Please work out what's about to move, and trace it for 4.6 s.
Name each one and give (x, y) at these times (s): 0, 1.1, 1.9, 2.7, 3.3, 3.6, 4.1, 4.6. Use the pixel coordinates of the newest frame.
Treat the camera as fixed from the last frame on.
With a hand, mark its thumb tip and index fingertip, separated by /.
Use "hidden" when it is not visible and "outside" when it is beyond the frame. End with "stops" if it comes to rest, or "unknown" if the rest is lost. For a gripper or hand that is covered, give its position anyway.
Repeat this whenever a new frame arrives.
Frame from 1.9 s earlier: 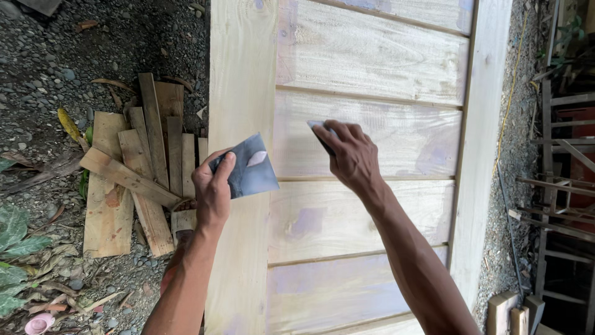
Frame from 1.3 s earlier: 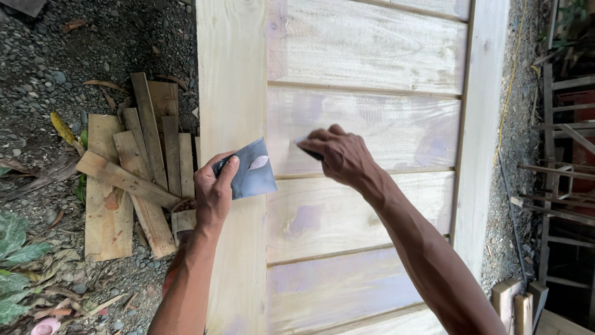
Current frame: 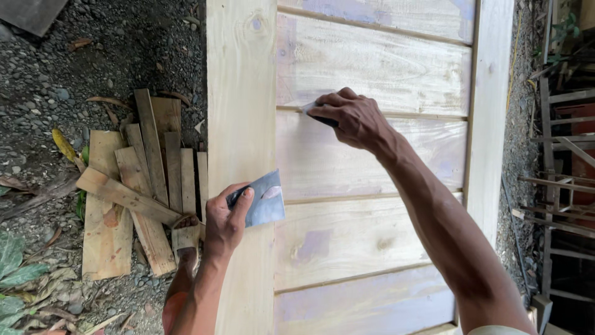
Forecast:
large dark metal scraper with putty: (259, 200) (258, 206) (260, 202) (250, 254) outside outside outside outside
small gray metal scraper: (318, 113) (335, 76) (338, 43) (340, 318) outside outside (126, 262) (200, 262)
left hand: (249, 190)/(253, 186) (250, 198)/(256, 196) (253, 194)/(258, 191) (230, 243)/(238, 234) outside outside outside outside
right hand: (334, 115)/(310, 109) (346, 79)/(329, 75) (343, 48)/(328, 39) (331, 327)/(340, 316) outside outside/(131, 315) (131, 255)/(142, 242) (209, 254)/(227, 235)

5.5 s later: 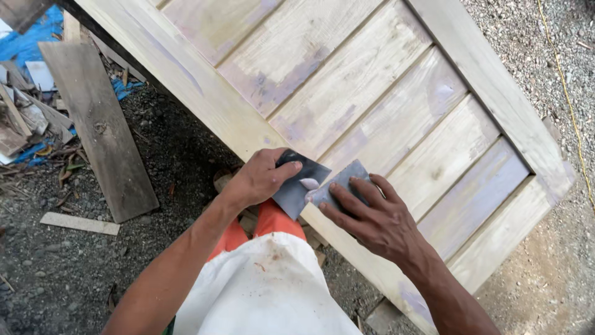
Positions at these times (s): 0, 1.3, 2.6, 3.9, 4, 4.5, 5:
large dark metal scraper with putty: (297, 182) (181, 114) (178, 112) (195, 101) (196, 98) (190, 102) (188, 102)
small gray metal scraper: (342, 188) (341, 60) (348, 51) (368, 79) (368, 98) (361, 79) (347, 80)
left hand: (297, 164)/(296, 168) (169, 106)/(166, 98) (164, 108)/(166, 101) (183, 91)/(182, 80) (180, 89)/(180, 81) (175, 89)/(178, 86) (175, 89)/(180, 89)
right hand: (344, 215)/(322, 201) (348, 76)/(330, 70) (358, 65)/(337, 59) (371, 91)/(358, 81) (370, 115)/(354, 103) (375, 85)/(360, 76) (356, 95)/(341, 83)

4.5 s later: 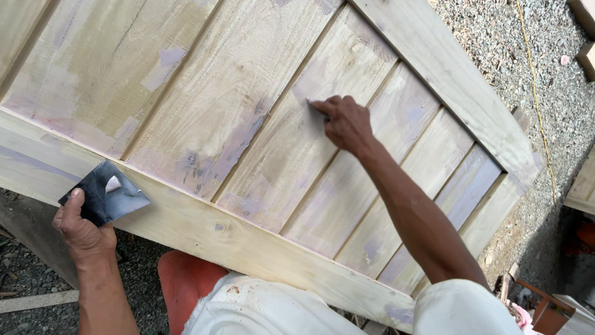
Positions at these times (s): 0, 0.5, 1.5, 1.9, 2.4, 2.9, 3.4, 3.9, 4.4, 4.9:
large dark metal scraper with putty: (105, 194) (102, 197) (238, 208) (276, 162) (298, 138) (169, 198) (161, 206) (163, 206) (162, 207) (169, 202)
small gray metal scraper: (317, 106) (299, 115) (301, 186) (324, 195) (329, 163) (389, 73) (398, 71) (391, 65) (372, 91) (368, 105)
left hand: (78, 190)/(84, 174) (77, 193)/(87, 179) (220, 199)/(228, 191) (260, 149)/(270, 146) (295, 124)/(294, 122) (148, 190)/(147, 174) (141, 200)/(142, 190) (144, 203)/(145, 192) (144, 204)/(147, 196) (153, 198)/(155, 187)
right hand: (334, 114)/(316, 102) (313, 133)/(292, 120) (299, 198)/(295, 180) (325, 206)/(317, 190) (330, 185)/(314, 174) (396, 86)/(385, 70) (401, 82)/(390, 70) (397, 82)/(389, 61) (381, 105)/(370, 89) (375, 120)/(366, 99)

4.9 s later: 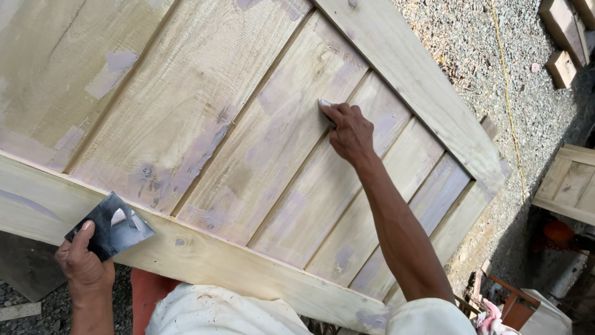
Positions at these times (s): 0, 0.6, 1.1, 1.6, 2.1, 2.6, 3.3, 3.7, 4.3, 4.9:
large dark metal scraper with putty: (111, 227) (111, 232) (161, 256) (76, 276) (99, 259) (48, 255) (60, 246) (53, 258) (65, 257) (53, 271)
small gray metal scraper: (327, 112) (295, 138) (167, 243) (139, 259) (168, 258) (228, 112) (201, 173) (209, 210) (199, 141) (170, 215)
left hand: (90, 225)/(93, 211) (86, 230)/(89, 212) (138, 249)/(149, 238) (44, 270)/(70, 252) (76, 255)/(96, 238) (17, 260)/(28, 246) (32, 253)/(49, 245) (20, 257)/(33, 242) (37, 258)/(53, 248) (25, 271)/(44, 255)
right hand: (336, 127)/(324, 106) (306, 148)/(292, 135) (167, 248)/(157, 229) (164, 269)/(128, 270) (186, 281)/(151, 285) (241, 129)/(211, 126) (215, 193)/(188, 191) (217, 220)/(198, 217) (213, 148)/(198, 138) (175, 221)/(160, 202)

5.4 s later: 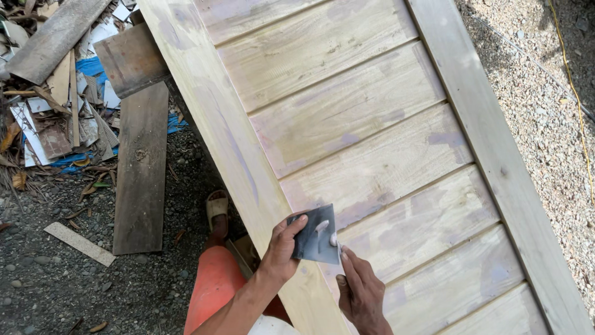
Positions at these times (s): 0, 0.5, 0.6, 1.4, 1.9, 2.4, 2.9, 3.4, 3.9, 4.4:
large dark metal scraper with putty: (313, 234) (210, 216) (198, 231) (91, 135) (66, 71) (25, 43) (23, 45) (29, 53) (73, 47) (162, 105)
small gray metal scraper: (341, 259) (290, 270) (280, 266) (169, 177) (106, 82) (148, 15) (165, 27) (159, 23) (113, 67) (180, 141)
left hand: (304, 216)/(313, 214) (204, 193)/(221, 191) (191, 204)/(209, 202) (56, 122)/(87, 123) (44, 51)/(74, 60) outside/(17, 32) (0, 34)/(21, 39) (7, 40)/(28, 46) (62, 27)/(83, 35) (166, 89)/(179, 97)
right hand: (338, 271)/(342, 252) (294, 262)/(304, 260) (293, 247)/(300, 251) (166, 176)/(179, 167) (108, 121)/(80, 86) (152, 21)/(144, 10) (168, 35)/(156, 27) (160, 32)/(153, 24) (113, 85)/(111, 65) (170, 155)/(175, 136)

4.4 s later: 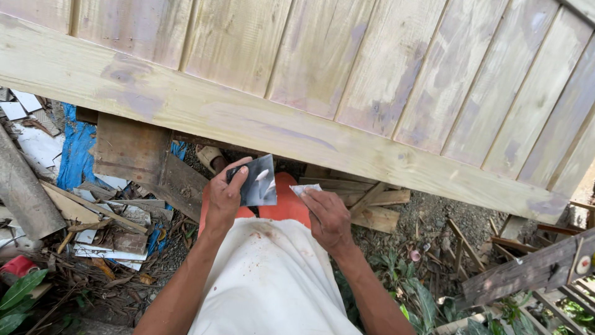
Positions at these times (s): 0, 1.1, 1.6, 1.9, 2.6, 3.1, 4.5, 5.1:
large dark metal scraper with putty: (254, 181) (219, 163) (135, 171) (118, 170) (143, 162) (264, 176) (345, 133) (323, 153)
small gray metal scraper: (306, 192) (343, 150) (305, 119) (254, 106) (347, 131) (307, 172) (399, 131) (401, 146)
left hand: (244, 168)/(252, 162) (202, 153)/(209, 149) (115, 159)/(125, 162) (95, 159)/(104, 159) (122, 145)/(131, 149) (263, 162)/(268, 160) (342, 127)/(338, 120) (319, 147)/(313, 141)
right hand: (310, 207)/(303, 194) (345, 157)/(347, 142) (296, 128)/(309, 114) (245, 119)/(255, 102) (347, 137)/(343, 125) (302, 186)/(312, 169) (394, 145)/(389, 133) (404, 160)/(392, 145)

